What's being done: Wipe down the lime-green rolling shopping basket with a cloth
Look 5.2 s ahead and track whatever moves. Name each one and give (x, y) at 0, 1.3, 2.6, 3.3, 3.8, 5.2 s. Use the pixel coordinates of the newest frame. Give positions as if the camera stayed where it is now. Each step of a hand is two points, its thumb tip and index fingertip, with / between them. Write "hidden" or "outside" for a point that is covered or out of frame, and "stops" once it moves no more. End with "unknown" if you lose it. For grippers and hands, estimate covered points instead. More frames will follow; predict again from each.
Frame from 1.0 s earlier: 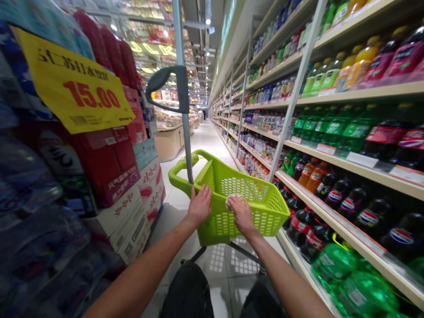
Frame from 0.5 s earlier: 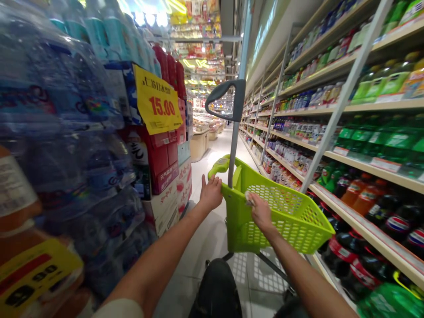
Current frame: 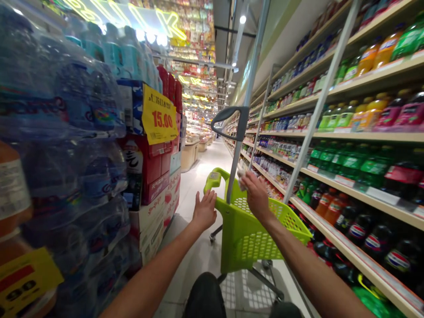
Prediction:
lime-green rolling shopping basket: (253, 223) (258, 221) (252, 224) (257, 231) (260, 234) (268, 232)
small white cloth: (242, 181) (235, 209) (269, 216) (276, 208) (258, 208) (258, 208)
left hand: (215, 209)/(218, 193) (225, 207)/(229, 198) (248, 212)/(241, 197) (281, 212)/(279, 204) (255, 214)/(255, 210) (257, 215)/(261, 208)
right hand: (248, 185)/(242, 178) (239, 216)/(232, 204) (274, 221)/(266, 209) (268, 216)/(275, 196) (295, 229)/(297, 208) (295, 230)/(292, 217)

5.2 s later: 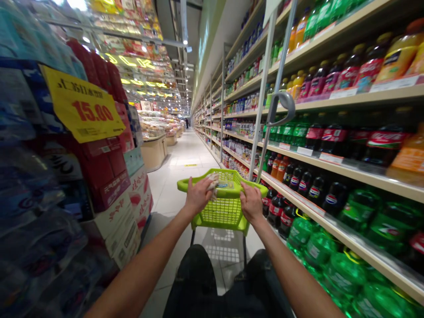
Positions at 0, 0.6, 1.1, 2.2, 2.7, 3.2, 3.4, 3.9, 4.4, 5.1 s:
small white cloth: (213, 183) (215, 183) (220, 184) (230, 185) (231, 182) (231, 185) (222, 181) (211, 183) (194, 184) (210, 184)
left hand: (211, 189)/(215, 182) (213, 190)/(218, 182) (217, 191)/(222, 184) (226, 191)/(230, 187) (231, 183)/(232, 179) (226, 189)/(231, 183) (219, 184)/(224, 178) (209, 187)/(213, 180) (194, 188)/(199, 181) (203, 189)/(209, 182)

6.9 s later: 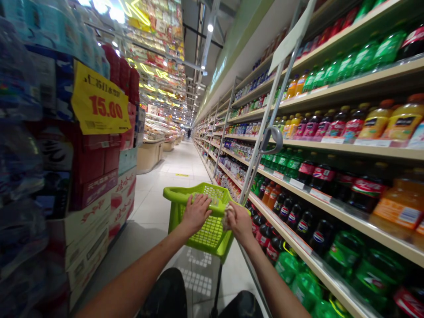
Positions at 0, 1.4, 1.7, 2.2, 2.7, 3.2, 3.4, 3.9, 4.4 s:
lime-green rolling shopping basket: (202, 219) (210, 218) (212, 217) (208, 218) (210, 220) (213, 218) (214, 218) (217, 220) (216, 222)
small white cloth: (227, 218) (227, 204) (240, 204) (242, 207) (254, 216) (259, 209) (239, 218) (249, 231) (251, 243)
left hand: (210, 209)/(212, 200) (210, 211)/(205, 208) (209, 212)/(205, 204) (219, 221)/(219, 208) (223, 221)/(227, 211) (216, 229)/(221, 212) (218, 232)/(224, 215) (220, 235)/(226, 218) (220, 235)/(226, 219)
right hand: (230, 211)/(227, 202) (231, 203)/(230, 194) (241, 201)/(240, 194) (244, 205)/(242, 198) (258, 212)/(257, 202) (257, 212)/(256, 203) (246, 222)/(240, 212) (250, 239)/(243, 229) (249, 251)/(245, 241)

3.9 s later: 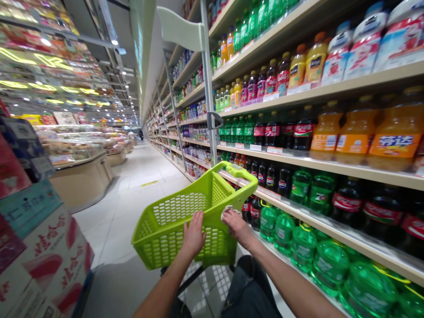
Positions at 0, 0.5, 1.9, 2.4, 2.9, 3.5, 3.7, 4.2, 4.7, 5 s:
small white cloth: (227, 214) (233, 223) (239, 185) (244, 182) (228, 193) (219, 200) (208, 207) (208, 206) (192, 218) (149, 247)
right hand: (231, 221)/(221, 216) (234, 231)/(228, 224) (241, 186)/(236, 184) (245, 184)/(241, 182) (230, 195)/(225, 191) (220, 204)/(215, 201) (212, 210)/(207, 207) (206, 213)/(201, 209) (187, 223)/(182, 219) (150, 261)/(145, 260)

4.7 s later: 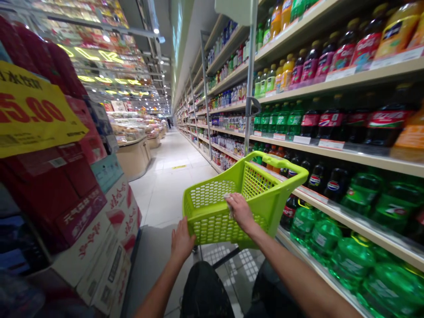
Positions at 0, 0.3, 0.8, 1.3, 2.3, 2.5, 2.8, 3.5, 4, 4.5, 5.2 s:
small white cloth: (229, 202) (191, 219) (214, 213) (229, 217) (249, 218) (253, 194) (259, 213) (271, 189) (288, 180) (293, 177) (278, 190)
left hand: (190, 235)/(186, 218) (186, 238)/(188, 217) (194, 227)/(198, 209) (206, 226)/(211, 208) (226, 224)/(227, 204) (233, 224)/(234, 204) (236, 221)/(237, 202) (242, 222)/(243, 202) stops
right hand: (225, 206)/(220, 201) (193, 232)/(188, 229) (215, 228)/(210, 225) (228, 224)/(222, 223) (249, 222)/(242, 220) (259, 209)/(250, 204) (263, 218)/(254, 214) (279, 203)/(270, 198) (292, 195)/(282, 190) (297, 190)/(286, 184) (286, 197)/(277, 192)

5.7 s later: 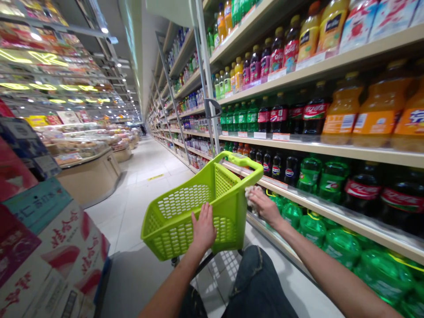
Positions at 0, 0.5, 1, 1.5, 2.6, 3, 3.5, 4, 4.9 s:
small white cloth: (252, 197) (259, 181) (236, 179) (241, 177) (214, 195) (219, 190) (215, 194) (195, 201) (185, 219)
left hand: (210, 227)/(211, 205) (211, 226)/(211, 205) (210, 226)/(211, 206) (204, 227)/(203, 206) (199, 233)/(198, 210) (197, 235)/(196, 211) (191, 233)/(190, 212) (196, 218)/(195, 200) (187, 225)/(187, 211)
right hand: (256, 198)/(248, 193) (264, 185)/(255, 180) (241, 185)/(234, 183) (237, 182)/(231, 178) (218, 200)/(211, 198) (217, 198)/(211, 195) (218, 197)/(210, 194) (196, 206)/(191, 199) (207, 206)/(208, 208)

